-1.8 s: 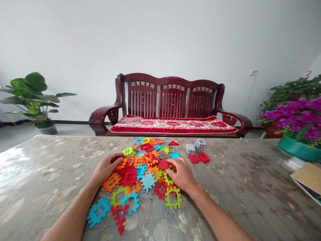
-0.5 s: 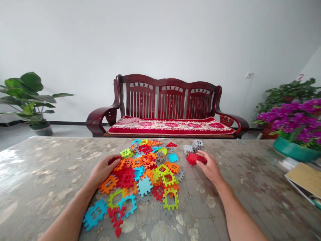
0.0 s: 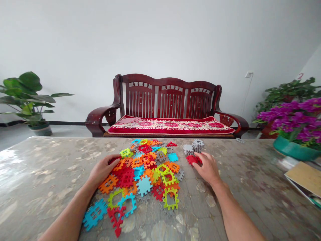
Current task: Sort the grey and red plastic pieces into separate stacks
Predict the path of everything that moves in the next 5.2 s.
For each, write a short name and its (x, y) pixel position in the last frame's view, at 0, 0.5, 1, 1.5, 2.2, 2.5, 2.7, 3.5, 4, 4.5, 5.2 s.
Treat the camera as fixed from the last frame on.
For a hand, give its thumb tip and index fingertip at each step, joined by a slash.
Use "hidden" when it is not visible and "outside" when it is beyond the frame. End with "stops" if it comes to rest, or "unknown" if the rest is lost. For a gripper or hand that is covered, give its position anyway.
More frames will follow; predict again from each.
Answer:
red window tile: (126, 177) (126, 177) (126, 177) (126, 177) (126, 177) (126, 177) (126, 177) (126, 177) (126, 177) (126, 177) (133, 177)
left hand: (121, 159)/(121, 156) (120, 159)/(121, 157) (121, 159)/(121, 157) (120, 159)/(121, 157) (120, 159)/(121, 156) (120, 159)/(121, 156) (120, 159)/(120, 157) (120, 159)/(122, 156) (122, 158)/(124, 155) (129, 159)/(131, 155) (139, 188)/(141, 170)
right hand: (195, 162)/(195, 153) (192, 165)/(191, 154) (197, 165)/(190, 155) (194, 165)/(191, 154) (189, 165)/(187, 155) (190, 165)/(187, 158) (189, 165)/(189, 158) (191, 161)/(190, 157) (178, 171)/(171, 166) (170, 173)/(166, 168) (173, 170)/(169, 170)

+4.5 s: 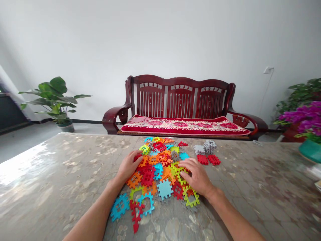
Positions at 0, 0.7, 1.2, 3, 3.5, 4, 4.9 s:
red window tile: (147, 175) (149, 173) (163, 180) stops
left hand: (143, 156)/(144, 152) (152, 183)/(153, 167) (144, 150)/(146, 145) unknown
right hand: (182, 172)/(178, 167) (185, 169)/(181, 168) (189, 166)/(184, 162) (190, 162)/(185, 161) (190, 161)/(185, 165) (193, 159)/(187, 165) (194, 162)/(189, 159)

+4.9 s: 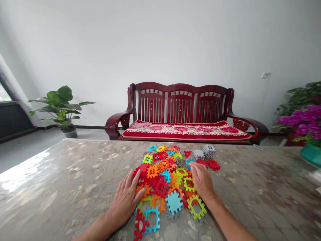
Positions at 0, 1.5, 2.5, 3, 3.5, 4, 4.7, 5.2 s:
stack of red window tiles: (213, 165) (218, 163) (221, 164) stops
left hand: (142, 189)/(140, 172) (146, 157)/(148, 151) (147, 158)/(149, 152) (147, 157)/(148, 151) (147, 157)/(148, 152) (147, 158)/(149, 152) (147, 158)/(148, 152) (149, 158)/(150, 152)
right hand: (193, 167)/(188, 164) (217, 165)/(216, 158) (207, 165)/(208, 162) (210, 156)/(215, 143) (208, 155)/(211, 144) (214, 155)/(217, 144) (198, 158)/(192, 150) (198, 158)/(192, 151)

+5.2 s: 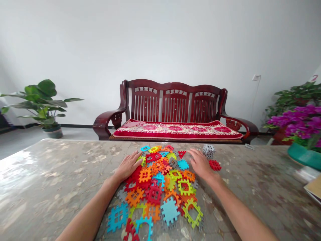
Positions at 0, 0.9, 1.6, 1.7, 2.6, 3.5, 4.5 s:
solid red square tile: hidden hidden hidden hidden hidden (172, 165) (186, 172)
left hand: (141, 160)/(142, 153) (144, 181)/(143, 166) (137, 164)/(140, 162) (139, 164)/(141, 162) (136, 166)/(141, 165) stops
right hand: (193, 159)/(187, 152) (193, 171)/(189, 167) (192, 173)/(187, 171) (193, 173)/(188, 169) (182, 169)/(172, 161) (175, 169)/(171, 165) (187, 177)/(184, 166)

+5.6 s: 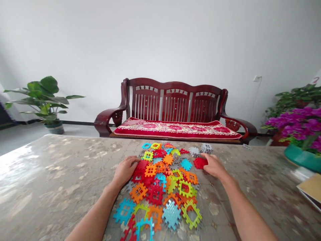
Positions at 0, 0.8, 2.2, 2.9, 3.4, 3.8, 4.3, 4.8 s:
red window tile: (154, 194) (154, 194) (154, 194) (155, 193) (166, 176) (186, 174) (186, 171) (213, 161)
right hand: (207, 167)/(200, 155) (204, 168)/(198, 156) (203, 165)/(196, 157) (159, 198)/(156, 184) (169, 175)/(169, 173) (188, 168)/(184, 165) (188, 178)/(182, 165) (216, 167)/(210, 155)

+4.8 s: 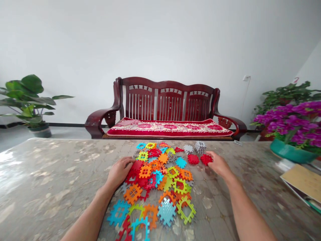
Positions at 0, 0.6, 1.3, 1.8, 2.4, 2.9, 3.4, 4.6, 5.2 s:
solid red square tile: (136, 167) (136, 167) (136, 167) (136, 167) (137, 166) (143, 161) (161, 169) (193, 158) hidden
left hand: (131, 163)/(135, 163) (132, 163)/(135, 163) (131, 163)/(135, 162) (133, 162)/(137, 162) (138, 167)/(135, 162) (141, 158)/(137, 159) (159, 167)/(153, 165) (131, 159)/(130, 158) (136, 162)/(136, 165)
right hand: (210, 163)/(204, 153) (211, 162)/(205, 153) (204, 161)/(206, 159) (204, 157)/(205, 153) (188, 161)/(183, 159) (175, 167)/(171, 160) (164, 175)/(158, 162) (195, 162)/(196, 153) (183, 163)/(181, 158)

